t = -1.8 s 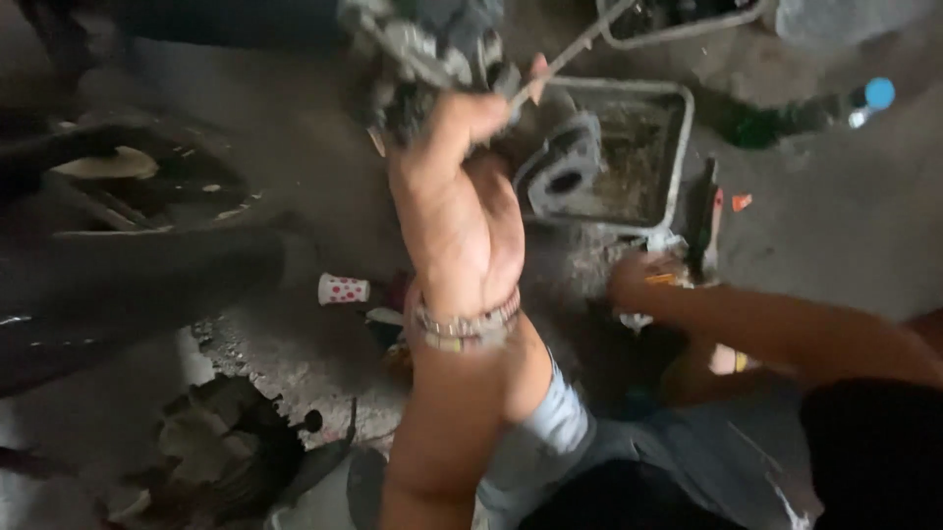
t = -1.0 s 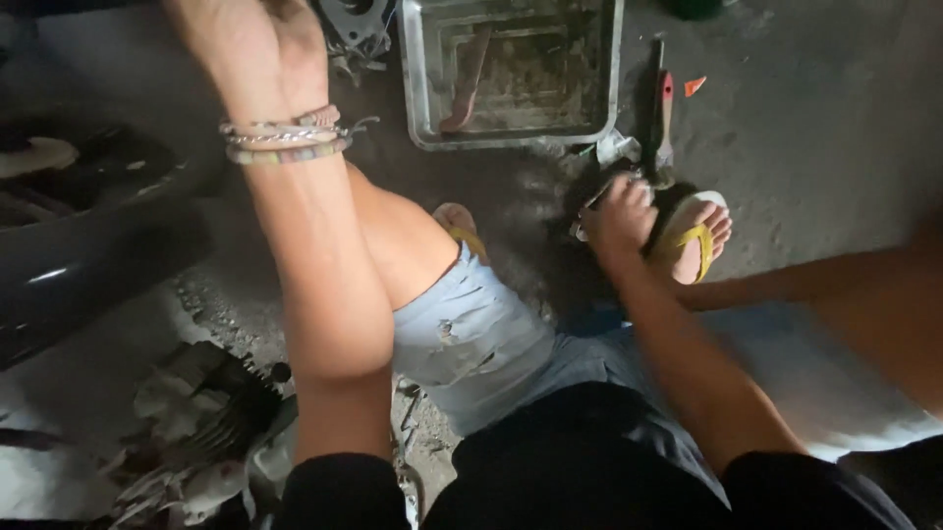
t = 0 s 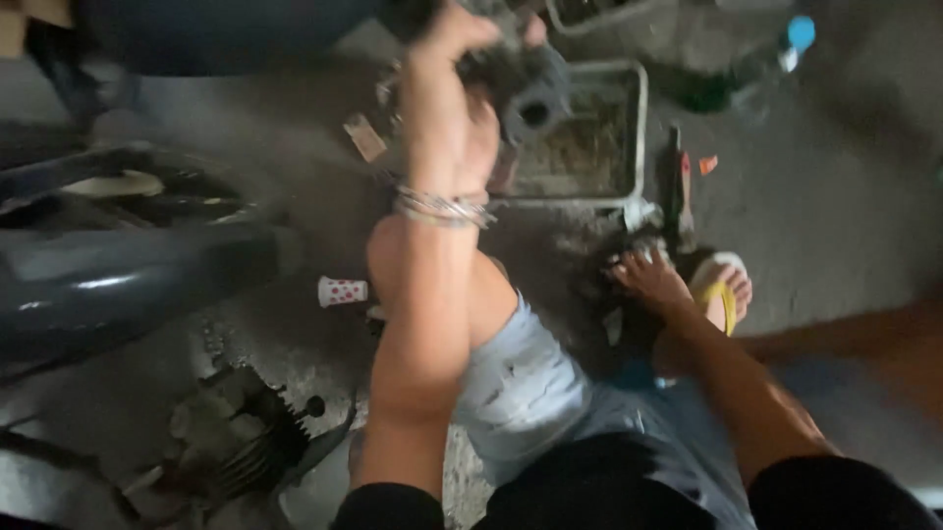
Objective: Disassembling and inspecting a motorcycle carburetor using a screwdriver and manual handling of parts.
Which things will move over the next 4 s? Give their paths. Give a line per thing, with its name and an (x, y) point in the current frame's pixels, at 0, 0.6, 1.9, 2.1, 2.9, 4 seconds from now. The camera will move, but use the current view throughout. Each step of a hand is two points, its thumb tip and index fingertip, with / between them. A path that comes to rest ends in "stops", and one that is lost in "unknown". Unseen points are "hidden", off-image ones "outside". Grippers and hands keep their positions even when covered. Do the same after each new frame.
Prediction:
metal carburetor with intake flange: (504, 62) (480, 1) outside outside outside outside
long L-shaped hex key: hidden outside outside outside outside (745, 5)
long-nose pliers with yellow and black handles: hidden hidden (699, 131) (755, 102) (677, 107) (663, 111)
left hand: (481, 23)/(488, 12) (519, 24)/(501, 6) (529, 42)/outside (528, 40)/outside (626, 23)/outside outside
right hand: (629, 276)/(619, 258) (653, 288)/(666, 278) (728, 225)/(679, 195) (740, 201)/(690, 147) (660, 130)/(671, 107) (620, 156)/(641, 124)

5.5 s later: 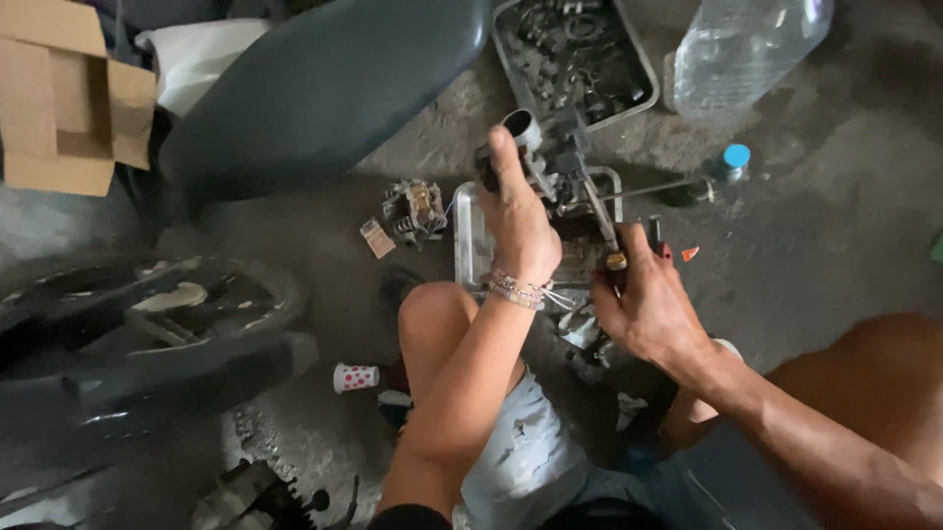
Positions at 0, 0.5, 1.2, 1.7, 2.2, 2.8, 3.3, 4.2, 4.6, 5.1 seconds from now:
metal carburetor with intake flange: (542, 169) (562, 161) (505, 168) (499, 180) (524, 188) (525, 195) (539, 210) (529, 211) (532, 218) (488, 201)
long L-shaped hex key: (659, 187) (684, 183) (594, 200) (581, 228) (582, 245) (573, 268) (561, 276) (553, 272) (550, 274) (536, 268)
long-nose pliers with yellow and black handles: (610, 247) (631, 246) (657, 261) (666, 278) (657, 282) (653, 308) (634, 320) (625, 317) stops
left hand: (502, 117)/(506, 143) (606, 209)/(534, 126) (542, 213)/(456, 127) (511, 232)/(462, 129) (528, 240)/(484, 129) (527, 244)/(493, 133) (532, 177)/(523, 149) (494, 165)/(506, 156) (500, 181)/(492, 159) (443, 169)/(468, 146)
right hand: (601, 288)/(608, 243) (622, 294)/(628, 248) (677, 312)/(654, 298) (721, 322)/(683, 302) (700, 322)/(650, 287) (658, 338)/(637, 305) (638, 356)/(627, 321) (632, 351)/(622, 304) (643, 357)/(622, 309) (650, 360)/(608, 292)

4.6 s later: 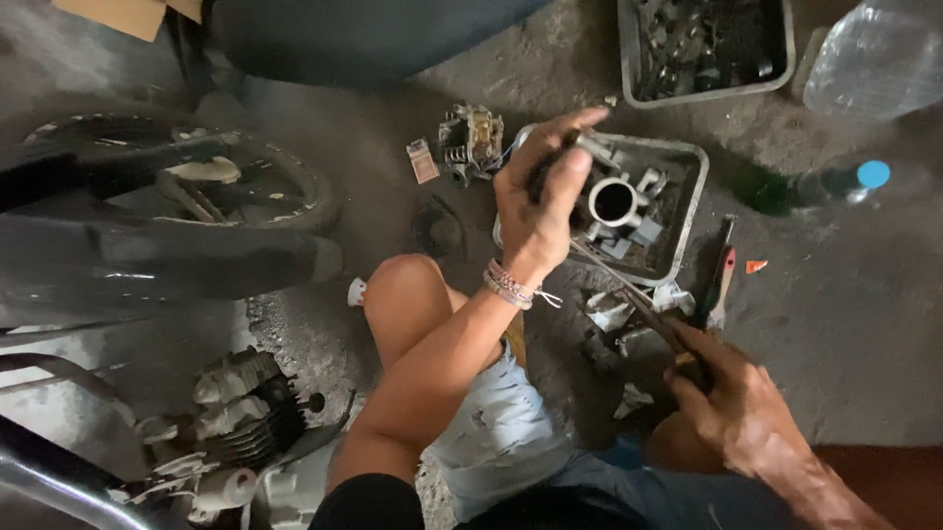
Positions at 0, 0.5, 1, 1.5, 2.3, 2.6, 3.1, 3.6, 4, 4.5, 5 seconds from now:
metal carburetor with intake flange: (611, 213) (565, 177) (581, 182) (591, 185) (596, 184) (603, 184) (613, 188) (610, 192) (608, 191) (603, 187) (597, 182)
long L-shaped hex key: (604, 268) (593, 260) (599, 261) (595, 261) (609, 265) (610, 267) (614, 267) (615, 265) (616, 264) (616, 258) (613, 248)
long-nose pliers with yellow and black handles: (670, 339) (679, 339) (687, 327) (682, 332) (701, 317) (698, 321) (697, 324) (695, 325) (695, 322) (693, 317) (694, 306)
left hand: (587, 159)/(586, 130) (524, 128)/(560, 105) (529, 136)/(559, 105) (545, 137)/(576, 127) (554, 131)/(580, 112) (560, 133)/(582, 117) (570, 138)/(587, 125) (562, 147)/(579, 138) (562, 146)/(575, 139) (561, 144)/(575, 141) (556, 140)/(569, 139)
right hand: (679, 387)/(673, 329) (689, 396)/(666, 309) (676, 364)/(674, 309) (676, 366)/(679, 309) (696, 365)/(689, 296) (686, 353)/(685, 302) (690, 357)/(691, 298) (703, 364)/(696, 293) (703, 352)/(696, 291) (707, 354)/(693, 280) (704, 326)/(692, 274)

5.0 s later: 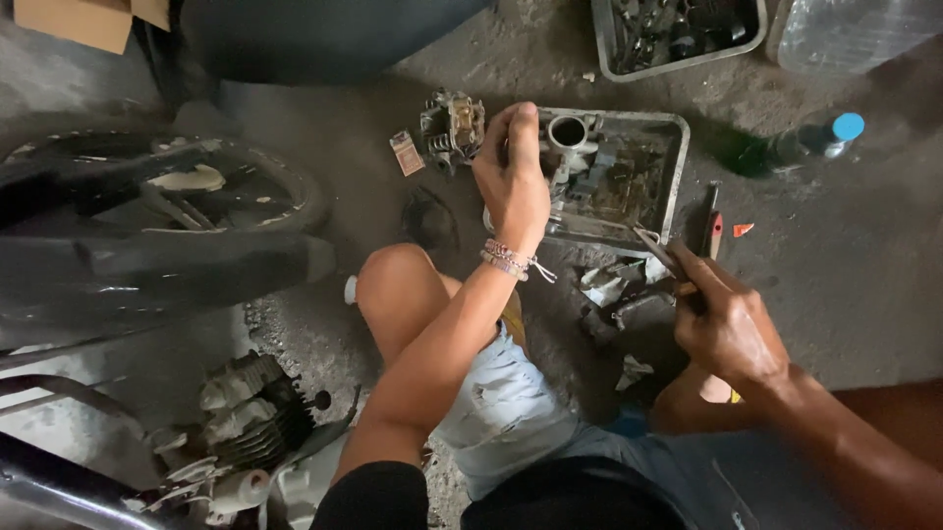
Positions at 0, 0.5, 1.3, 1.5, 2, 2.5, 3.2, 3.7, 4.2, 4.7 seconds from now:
metal carburetor with intake flange: (572, 158) (562, 149) (556, 137) (560, 131) (552, 122) (557, 121) (596, 169) (601, 176) (617, 178) (608, 183)
long L-shaped hex key: (597, 224) (595, 219) (616, 188) (617, 182) (644, 164) (648, 167) (637, 198) (616, 214) (623, 219) (616, 228)
long-nose pliers with yellow and black handles: (678, 274) (679, 261) (706, 212) (710, 205) (648, 298) (631, 304) stops
left hand: (526, 118)/(541, 117) (520, 111)/(533, 107) (499, 92)/(525, 91) (493, 91)/(519, 94) (479, 72)/(539, 83) (485, 82)/(542, 98) (553, 98)/(577, 117) (566, 98)/(587, 114) (600, 119)/(602, 139) (622, 130)/(594, 150)
right hand: (693, 294)/(676, 242) (699, 279)/(687, 225) (735, 249)/(738, 167) (729, 240)/(751, 155) (677, 278)/(690, 257) (699, 221)/(705, 209) (662, 212)/(656, 229) (658, 240)/(630, 207) (651, 233)/(631, 242) (629, 247)/(624, 238)

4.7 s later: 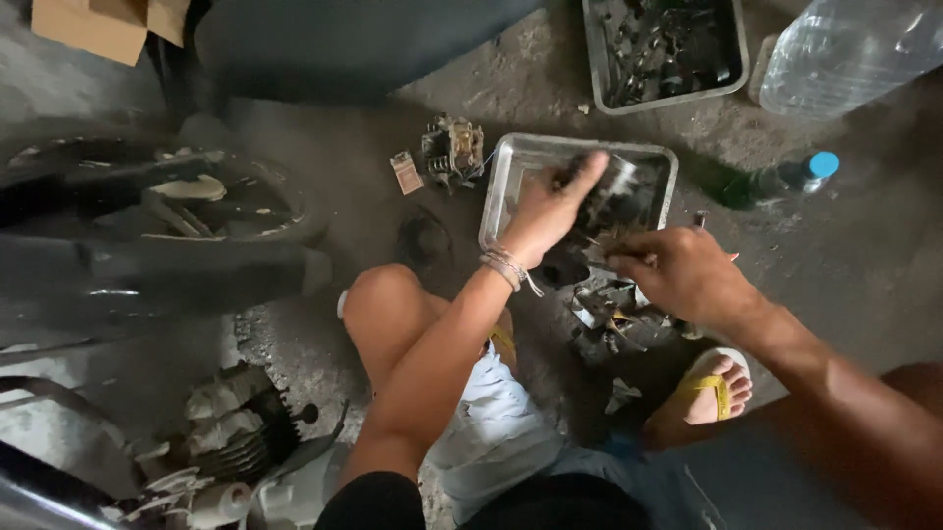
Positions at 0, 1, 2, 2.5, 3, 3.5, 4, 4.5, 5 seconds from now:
metal carburetor with intake flange: (597, 206) (600, 207) (597, 205) (599, 178) (570, 151) (575, 150) (569, 149) (569, 144) (561, 135)
long L-shaped hex key: (604, 249) (609, 241) (609, 233) (625, 215) (649, 191) (637, 192) (645, 183) (644, 188) (630, 187)
left hand: (609, 158)/(583, 177) (598, 155)/(575, 186) (587, 166)/(599, 160) (600, 219)/(598, 161) (582, 187)/(572, 152) (576, 182)/(570, 157) (579, 182)/(566, 150) (584, 186)/(559, 142) (574, 180)/(556, 133)
right hand: (616, 266)/(612, 258) (608, 255)/(620, 255) (646, 248)/(617, 238) (653, 237)/(631, 204) (708, 220)/(692, 202) (710, 212)/(697, 191) (712, 194)/(708, 159) (713, 198)/(703, 189) (706, 205)/(681, 184)

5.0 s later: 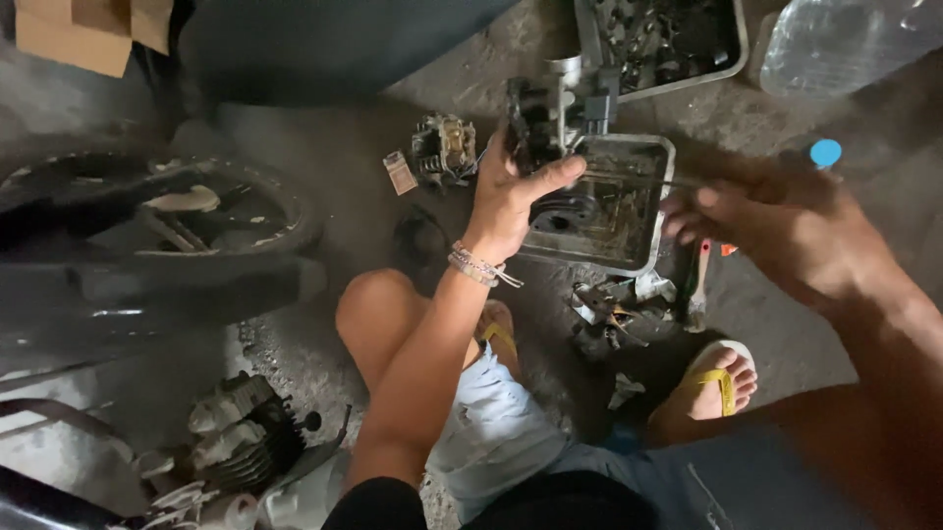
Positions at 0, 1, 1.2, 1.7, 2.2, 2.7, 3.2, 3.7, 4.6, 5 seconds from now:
metal carburetor with intake flange: (560, 125) (557, 124) (567, 126) (552, 118) (564, 126) (518, 84) (503, 128) (469, 147) (448, 154) (477, 136)
long L-shaped hex key: (634, 178) (638, 181) (642, 183) (639, 172) (673, 192) (651, 138) (605, 158) (580, 166) (588, 169) (600, 174)
left hand: (574, 172)/(555, 122) (577, 180)/(551, 120) (583, 183)/(555, 117) (573, 161)/(547, 104) (591, 197)/(523, 64) (558, 149)/(474, 44) (537, 172)/(481, 78) (474, 142)/(463, 113) (476, 181)/(397, 84) (473, 146)/(445, 105)
right hand: (713, 197)/(687, 175) (710, 185)/(685, 171) (710, 185)/(691, 182) (717, 197)/(700, 160) (722, 199)/(720, 190) (732, 146)/(708, 137) (688, 155)/(680, 92) (666, 154)/(670, 140) (694, 167)/(669, 181) (685, 194)/(678, 156)

